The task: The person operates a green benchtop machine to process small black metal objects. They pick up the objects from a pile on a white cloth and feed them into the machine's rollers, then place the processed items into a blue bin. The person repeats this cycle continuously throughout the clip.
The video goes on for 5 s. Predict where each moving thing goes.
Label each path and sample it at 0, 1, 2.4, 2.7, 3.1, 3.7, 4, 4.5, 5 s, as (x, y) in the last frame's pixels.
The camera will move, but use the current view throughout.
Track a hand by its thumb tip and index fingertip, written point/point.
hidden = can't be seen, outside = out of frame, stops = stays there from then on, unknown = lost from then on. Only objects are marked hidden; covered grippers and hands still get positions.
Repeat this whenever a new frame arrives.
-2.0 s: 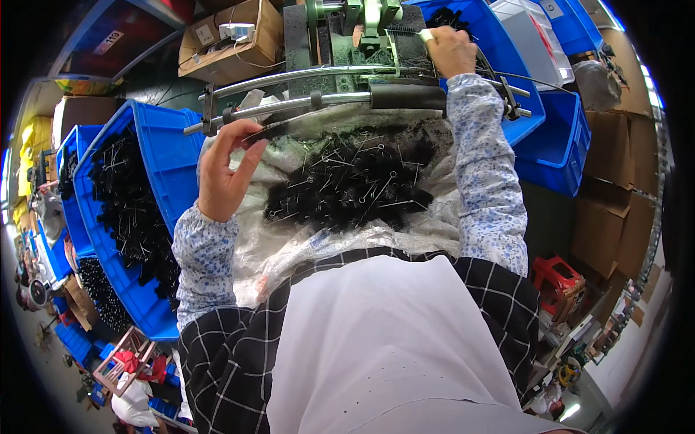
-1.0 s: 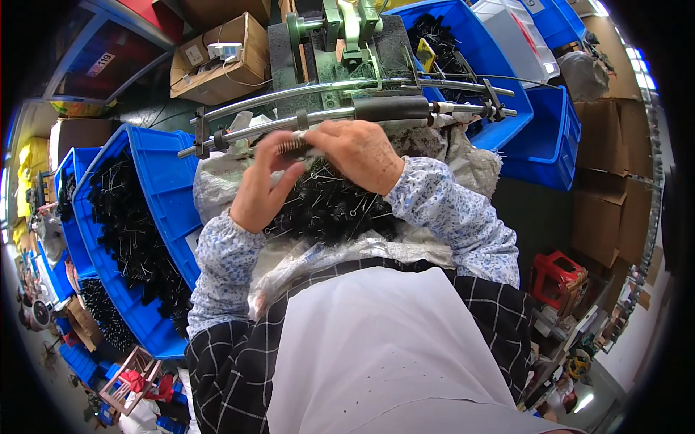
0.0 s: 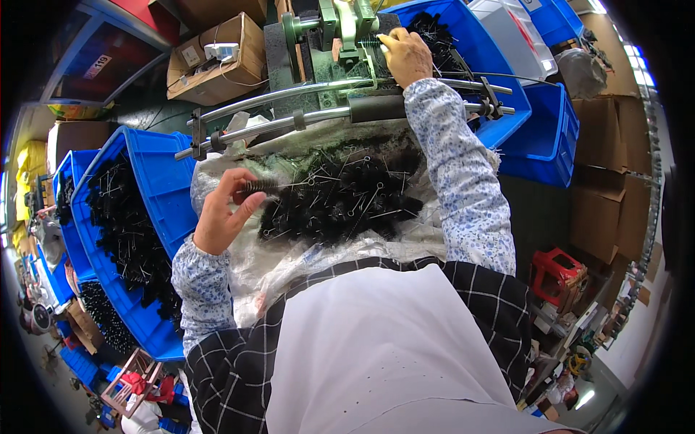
black wire-handled brush: (264, 187) (264, 157) (371, 44) (375, 45) (368, 42) (360, 42) (357, 43) hidden hidden
black wire-handled brush: hidden hidden (269, 227) (248, 216) (265, 203) (268, 186) (271, 173) (298, 154) (358, 65)
sliding carriage with black sleeve: (383, 107) (383, 107) (391, 108) (392, 108) (391, 107) (359, 109) (357, 109) (385, 109) (385, 109)
left hand: (263, 196)/(252, 179) (249, 175)/(247, 155) (273, 236)/(275, 222) (249, 226)/(248, 210) (263, 212)/(261, 195) (261, 198)/(259, 179) (253, 190)/(252, 171) (280, 170)/(277, 153) (297, 187)/(293, 169)
right hand: (385, 47)/(382, 36) (393, 52)/(396, 41) (391, 49)/(384, 39) (392, 49)/(388, 39) (385, 46)/(380, 37) (375, 55)/(379, 45) (373, 54)/(378, 46) (440, 37)/(437, 29) (371, 80)/(367, 67)

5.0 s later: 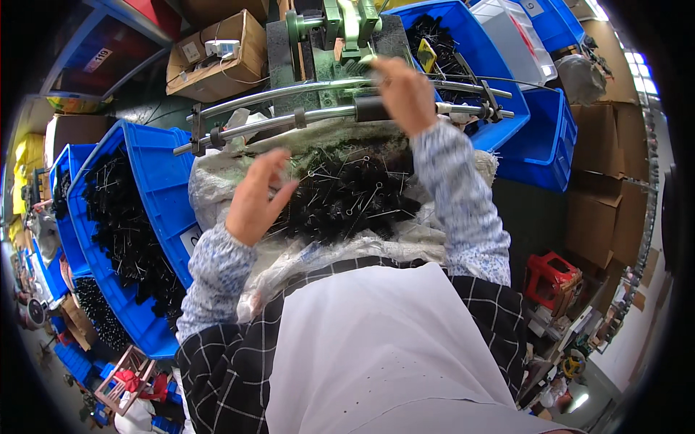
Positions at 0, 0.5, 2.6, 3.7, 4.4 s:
black wire-handled brush: (364, 65) (380, 48) hidden hidden hidden
black wire-handled brush: hidden (288, 215) (329, 126) (377, 45) (390, 47)
black wire-handled brush: hidden hidden hidden (298, 221) (288, 204)
left hand: (298, 184)/(294, 166) (293, 214)/(288, 208) (316, 147)/(311, 131) (298, 237)/(300, 210) (287, 221)/(293, 194)
right hand: (377, 81)/(373, 68) (398, 53)/(392, 41) (407, 77)/(408, 63) (396, 50)/(387, 43) (400, 59)/(405, 44)

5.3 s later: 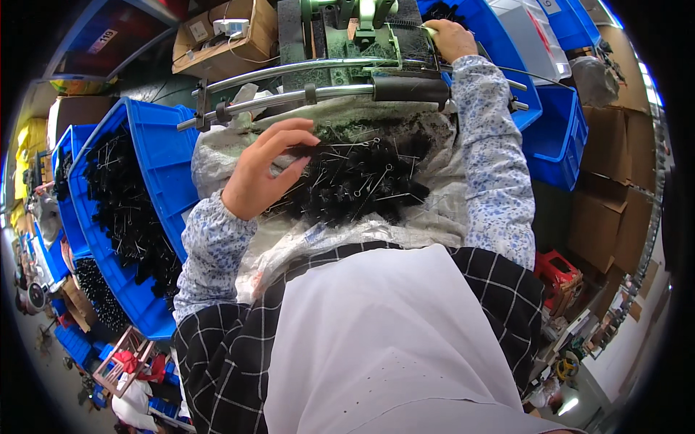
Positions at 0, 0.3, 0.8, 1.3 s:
black wire-handled brush: (313, 148) (345, 123) (397, 28) (390, 26)
left hand: (303, 163)/(311, 138) (328, 139)/(339, 114) (317, 203)/(320, 181) (310, 207)/(309, 193)
right hand: (437, 27)/(432, 23) (427, 62)/(426, 48) (415, 33)/(411, 27) (405, 32)/(400, 23)

